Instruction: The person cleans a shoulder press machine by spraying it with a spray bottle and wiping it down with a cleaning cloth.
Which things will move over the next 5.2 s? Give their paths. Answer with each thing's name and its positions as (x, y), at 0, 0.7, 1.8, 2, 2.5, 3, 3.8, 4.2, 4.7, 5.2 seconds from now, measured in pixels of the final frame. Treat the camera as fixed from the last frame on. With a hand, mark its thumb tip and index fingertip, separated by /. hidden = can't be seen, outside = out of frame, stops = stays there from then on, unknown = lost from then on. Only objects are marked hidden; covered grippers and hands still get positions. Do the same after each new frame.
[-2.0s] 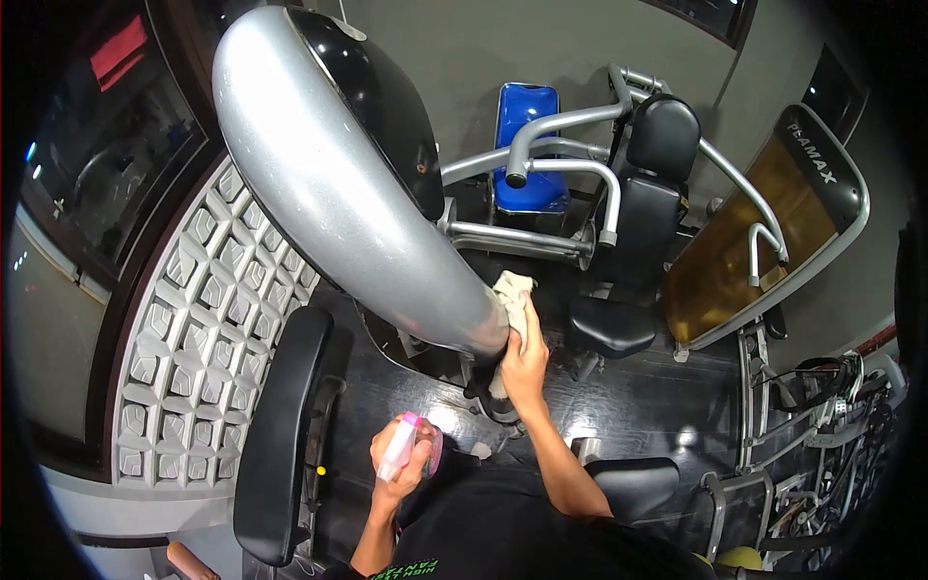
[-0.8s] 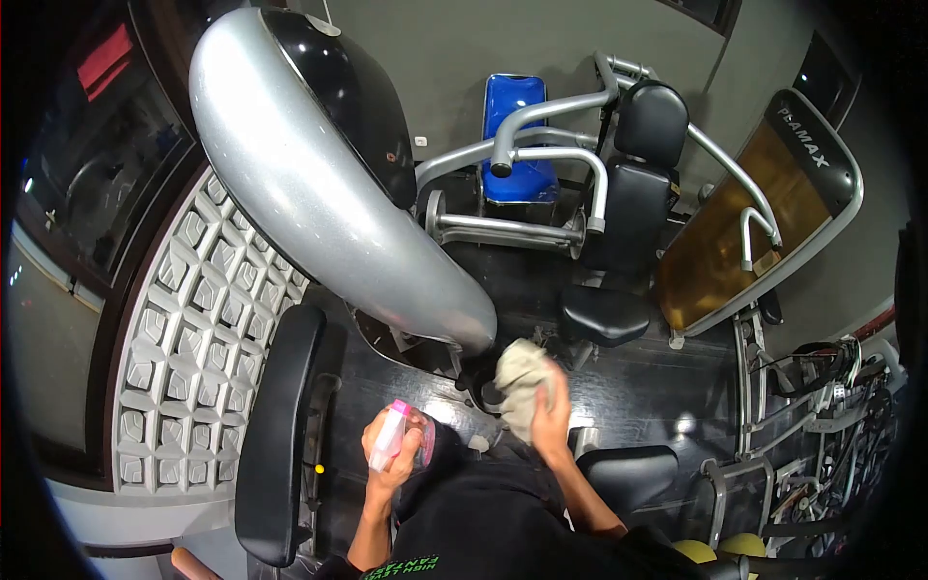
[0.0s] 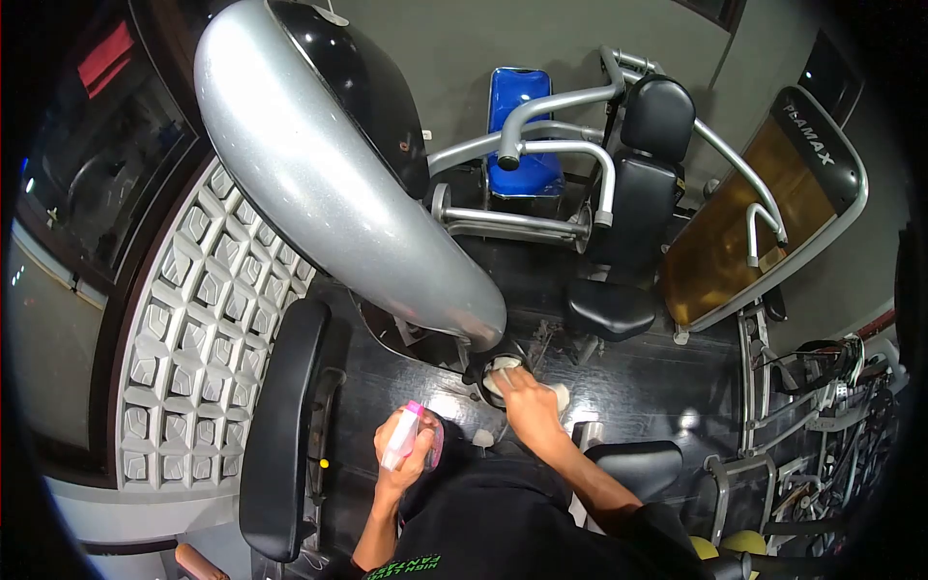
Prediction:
beige cleaning cloth: (503, 377) (497, 394) (501, 415) (501, 406) (483, 383) (518, 383) (536, 366) (505, 348) (526, 303) (487, 246)
right hand: (511, 397)/(502, 374) (507, 386)/(499, 374) (502, 395)/(497, 391) (515, 377)/(503, 372) (486, 401)/(500, 370) (534, 387)/(533, 369) (566, 356)/(562, 341) (503, 361)/(527, 322) (534, 298)/(534, 282) (478, 248)/(473, 232)

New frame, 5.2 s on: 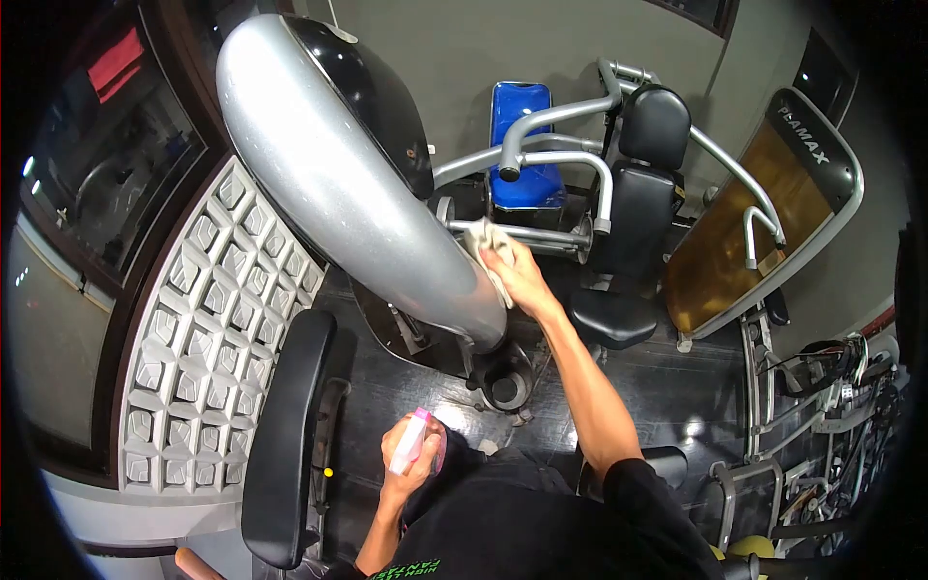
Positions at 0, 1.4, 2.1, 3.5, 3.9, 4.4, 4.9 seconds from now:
beige cleaning cloth: (489, 251) (363, 37) (304, 169) (232, 46) (207, 92) (219, 94) (342, 215)
clear spray bottle with pink nozzle: (419, 442) (382, 449) (335, 403) (250, 250) (247, 254) (236, 268) (251, 306)
left hand: (436, 435)/(434, 429) (420, 449)/(408, 431) (365, 403)/(363, 384) (260, 252)/(262, 243) (256, 256)/(258, 248) (244, 272)/(249, 261) (268, 327)/(271, 300)
right hand: (480, 252)/(476, 239) (363, 51)/(358, 26) (322, 183)/(266, 149) (243, 32)/(224, 41) (217, 92)/(197, 101) (229, 77)/(226, 73) (341, 239)/(297, 230)

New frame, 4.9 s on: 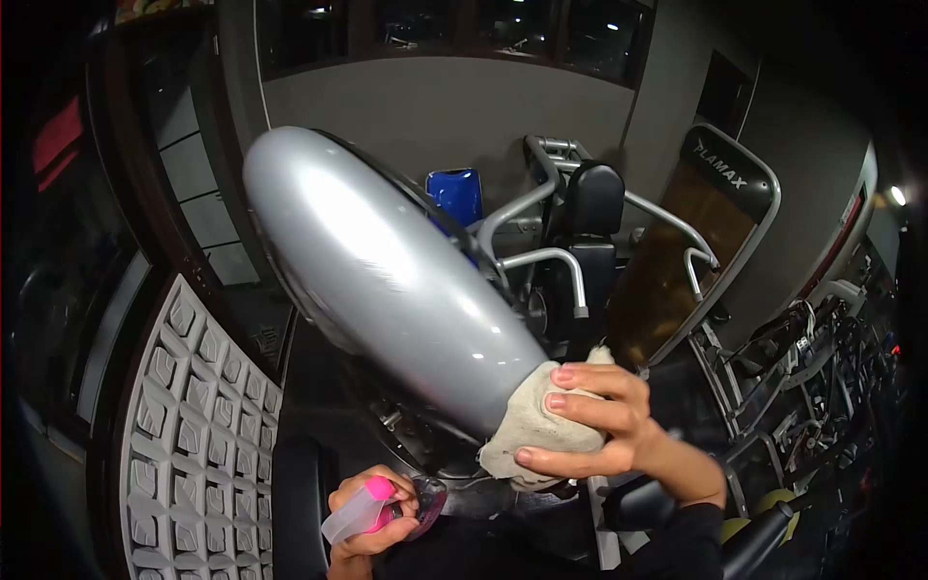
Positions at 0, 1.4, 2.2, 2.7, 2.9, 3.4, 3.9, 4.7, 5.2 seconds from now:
beige cleaning cloth: (544, 423) (578, 426) (569, 420) (563, 416) (562, 429) (549, 364) (539, 332) (516, 266) (562, 421)
clear spray bottle with pink nozzle: (380, 507) (547, 529) (616, 505) (619, 529) (621, 513) (635, 438) (634, 398) (622, 407) (627, 473)
left hand: (419, 521)/(399, 494) (577, 521)/(565, 504) (623, 500)/(597, 487) (628, 516)/(614, 510) (634, 502)/(620, 496) (646, 426)/(624, 423) (636, 386)/(624, 385) (620, 390)/(617, 382) (625, 463)/(613, 468)
right hand: (525, 437)/(519, 452) (555, 437)/(578, 411) (566, 447)/(569, 424) (560, 447)/(564, 422) (552, 447)/(565, 427) (543, 369)/(572, 361) (514, 316)/(549, 324) (503, 282)/(527, 259) (562, 434)/(569, 430)

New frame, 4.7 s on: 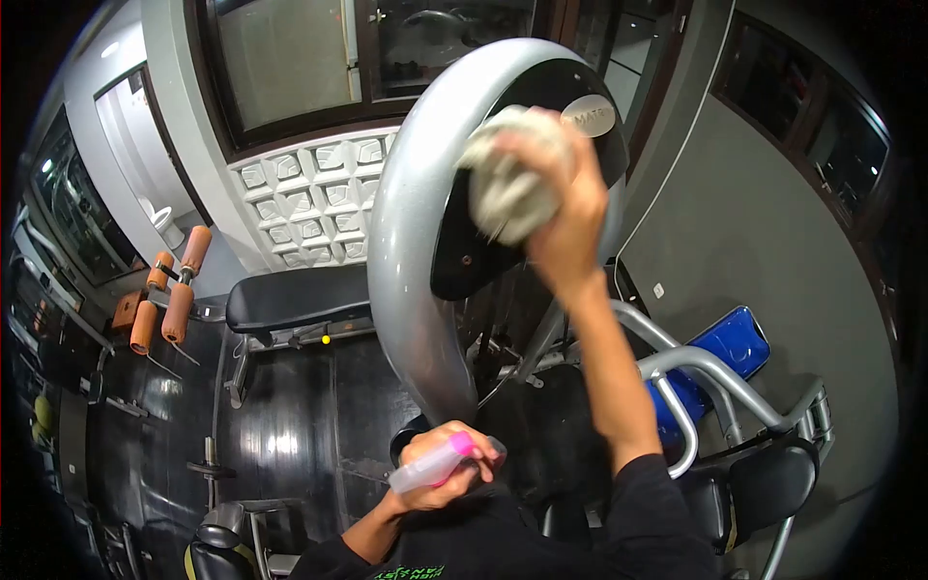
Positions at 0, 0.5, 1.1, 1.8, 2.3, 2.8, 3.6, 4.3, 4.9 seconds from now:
beige cleaning cloth: (512, 174) (453, 423) (448, 443) (434, 450) (463, 365) (491, 350) (483, 388) (426, 449) (430, 435)
clear spray bottle with pink nozzle: (442, 461) (364, 471) (348, 477) (329, 482) (350, 476) (364, 479) (362, 487) (343, 502) (353, 511)
left hand: (469, 468)/(477, 454) (378, 473)/(374, 455) (364, 475)/(359, 459) (343, 479)/(338, 462) (366, 475)/(363, 458) (385, 479)/(382, 460) (383, 487)/(380, 468) (360, 498)/(354, 483) (369, 506)/(362, 491)
right hand: (505, 186)/(498, 152) (440, 428)/(438, 425) (443, 455)/(428, 455) (443, 467)/(416, 451) (441, 385)/(453, 341) (491, 344)/(506, 310) (463, 400)/(488, 365) (422, 456)/(416, 440) (424, 454)/(412, 434)

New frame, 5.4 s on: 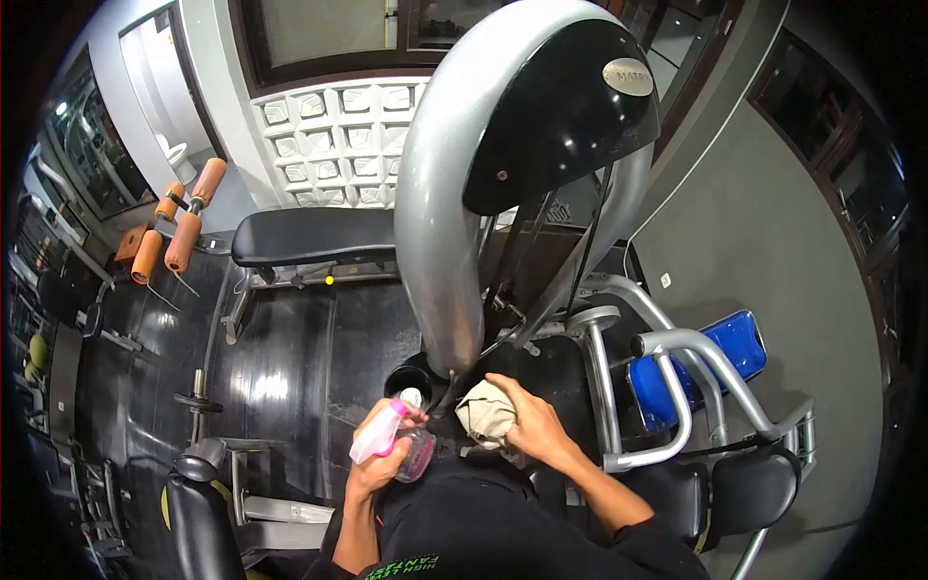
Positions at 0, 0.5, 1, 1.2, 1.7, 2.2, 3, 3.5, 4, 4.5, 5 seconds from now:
beige cleaning cloth: (486, 412) (502, 401) (495, 399) (514, 398) (534, 264) (529, 268) (585, 373) (574, 239) (617, 178) (618, 103) (601, 80)
clear spray bottle with pink nozzle: (392, 438) (480, 444) (519, 436) (567, 422) (678, 330) (719, 315) (535, 419) (533, 417) (477, 426) (476, 434) (471, 406)
left hand: (411, 435)/(412, 420) (502, 448)/(495, 412) (541, 455)/(505, 404) (523, 435)/(497, 390) (536, 286)/(529, 264) (531, 302)/(524, 264) (564, 424)/(544, 375) (556, 417)/(555, 397) (502, 431)/(503, 411) (503, 435)/(516, 407) (503, 425)/(490, 377)
right hand: (503, 424)/(491, 382) (516, 453)/(520, 397) (515, 460)/(521, 407) (551, 440)/(559, 398) (675, 302)/(669, 295) (726, 281)/(717, 282) (597, 423)/(608, 349) (599, 242)/(574, 222) (601, 185)/(633, 168) (612, 129)/(632, 86) (596, 109)/(608, 61)

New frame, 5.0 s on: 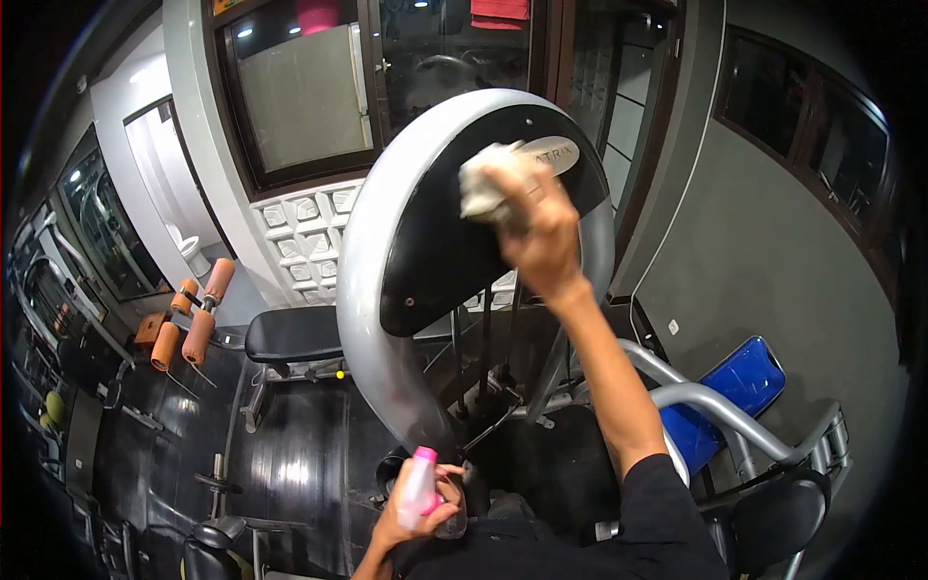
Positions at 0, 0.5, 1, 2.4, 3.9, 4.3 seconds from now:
beige cleaning cloth: (493, 184) (501, 140) (510, 114) (567, 174) (612, 191) (548, 108)
clear spray bottle with pink nozzle: (428, 492) (412, 466) (436, 466) (524, 431) (542, 400) (538, 402)
left hand: (461, 507)/(443, 467) (446, 480)/(435, 440) (470, 475)/(460, 444) (550, 447)/(549, 418) (566, 412)/(565, 388) (561, 413)/(560, 389)
right hand: (500, 212)/(489, 166) (498, 163)/(495, 122) (513, 111)/(502, 78) (564, 189)/(573, 154) (614, 178)/(611, 160) (557, 120)/(544, 103)

